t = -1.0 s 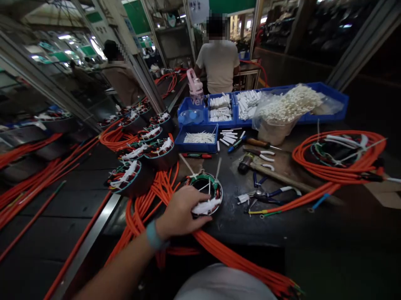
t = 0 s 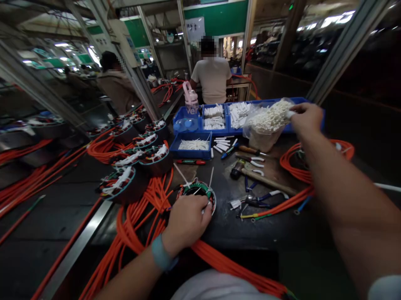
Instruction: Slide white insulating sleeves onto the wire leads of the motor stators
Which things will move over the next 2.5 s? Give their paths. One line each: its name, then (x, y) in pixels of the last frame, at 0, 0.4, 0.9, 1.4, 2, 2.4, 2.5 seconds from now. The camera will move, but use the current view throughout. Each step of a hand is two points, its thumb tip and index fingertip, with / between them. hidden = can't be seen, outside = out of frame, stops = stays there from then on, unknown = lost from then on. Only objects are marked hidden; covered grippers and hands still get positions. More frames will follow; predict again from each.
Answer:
white cable tie: (292, 112) (292, 143) (229, 230) (215, 216) (215, 209) (221, 219) (217, 213)
left hand: (210, 205)/(205, 214) (198, 204)/(196, 184) (206, 201)/(209, 205) (196, 204)/(198, 207) (208, 203)/(213, 207) (216, 216)/(220, 216) (211, 214)/(215, 212)
right hand: (290, 114)/(290, 110) (288, 154)/(296, 147) (273, 275)/(259, 266) (239, 232)/(227, 233) (217, 216)/(222, 210) (216, 222)/(222, 222) (222, 225)/(226, 236)

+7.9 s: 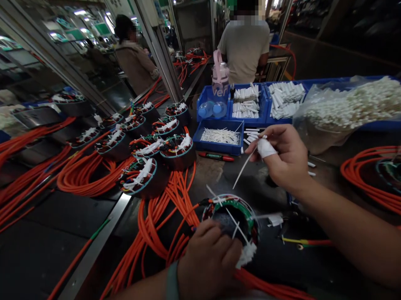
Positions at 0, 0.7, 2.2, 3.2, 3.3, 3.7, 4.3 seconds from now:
motor stator with orange cables: (231, 229) (235, 237) (230, 221) stops
white cable tie: (245, 165) (252, 171) (228, 195) (225, 184) (226, 184) (227, 184) (226, 180)
left hand: (243, 255)/(241, 246) (239, 256)/(245, 257) (230, 202)/(230, 199) (226, 191)/(226, 198) (227, 194)/(226, 201) (228, 194)/(228, 201) (230, 186)/(226, 189)
right hand: (259, 141)/(264, 139) (269, 154)/(273, 148) (231, 184)/(229, 180) (232, 184)/(229, 180) (232, 184)/(229, 180) (233, 185)/(229, 181) (234, 188)/(228, 187)

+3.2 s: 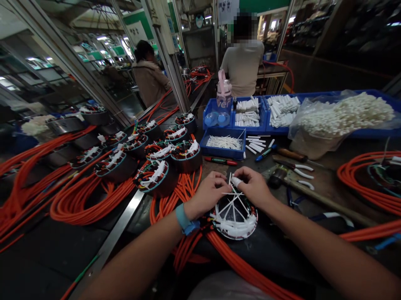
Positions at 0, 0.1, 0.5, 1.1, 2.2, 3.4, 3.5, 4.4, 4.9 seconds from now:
blue-handled scissors: hidden hidden hidden hidden hidden (308, 208) (317, 198) (297, 211) (285, 218)
left hand: (231, 188)/(230, 194) (231, 191)/(230, 196) (233, 191)/(232, 196) (234, 183)/(231, 186) (225, 194)/(227, 190) (241, 240)/(241, 211) (241, 232)/(238, 199) (250, 213)/(252, 206) (255, 210)/(255, 212)
right hand: (235, 182)/(233, 179) (236, 182)/(233, 179) (236, 183)/(233, 179) (238, 185)/(232, 184) (227, 180)/(231, 186) (323, 210)/(300, 186) (326, 207)/(307, 180) unknown

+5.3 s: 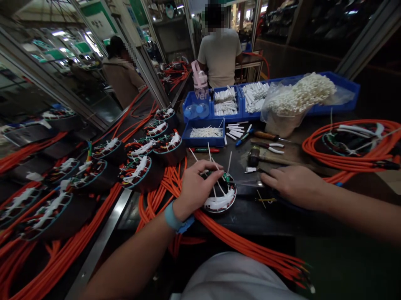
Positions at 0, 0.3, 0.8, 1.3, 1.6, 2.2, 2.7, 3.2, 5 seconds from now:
blue-handled scissors: (262, 187) (254, 185) (233, 167) (226, 167) (226, 170) (251, 190) (247, 197) (238, 196) (253, 145)
bunch of white cable tie offcuts: hidden (233, 160) (206, 156) (187, 156) (196, 162) (203, 181) (206, 185) (192, 188) hidden
left hand: (223, 173)/(222, 167) (231, 168)/(234, 163) (209, 160)/(212, 156) (189, 158)/(191, 145) (196, 166)/(202, 164) (214, 199)/(208, 201) (217, 186)/(217, 197) (204, 187)/(204, 200) (197, 142)/(199, 136)
right hand: (273, 180)/(264, 179) (259, 179)/(250, 174) (241, 166)/(236, 166) (234, 164)/(229, 164) (230, 166)/(226, 166) (263, 186)/(254, 188) (257, 194)/(250, 193) (248, 192)/(241, 191) (261, 142)/(251, 136)

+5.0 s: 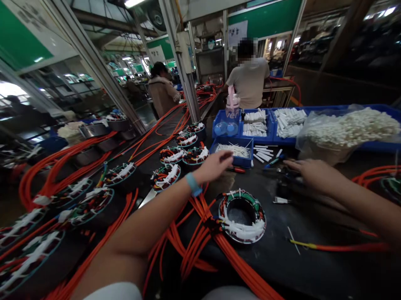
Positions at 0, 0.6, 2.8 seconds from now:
motor stator with orange cables: (242, 217) (236, 197) (259, 205)
left hand: (231, 161)/(233, 155) (211, 299)/(206, 261) (269, 205)/(267, 197)
right hand: (299, 173)/(287, 163) (266, 209)/(267, 191) outside/(391, 112)

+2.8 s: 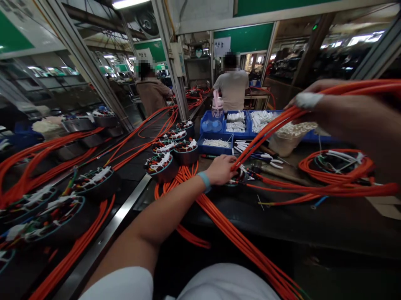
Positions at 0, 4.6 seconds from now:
left hand: (240, 173)/(239, 168) (163, 175)/(160, 166)

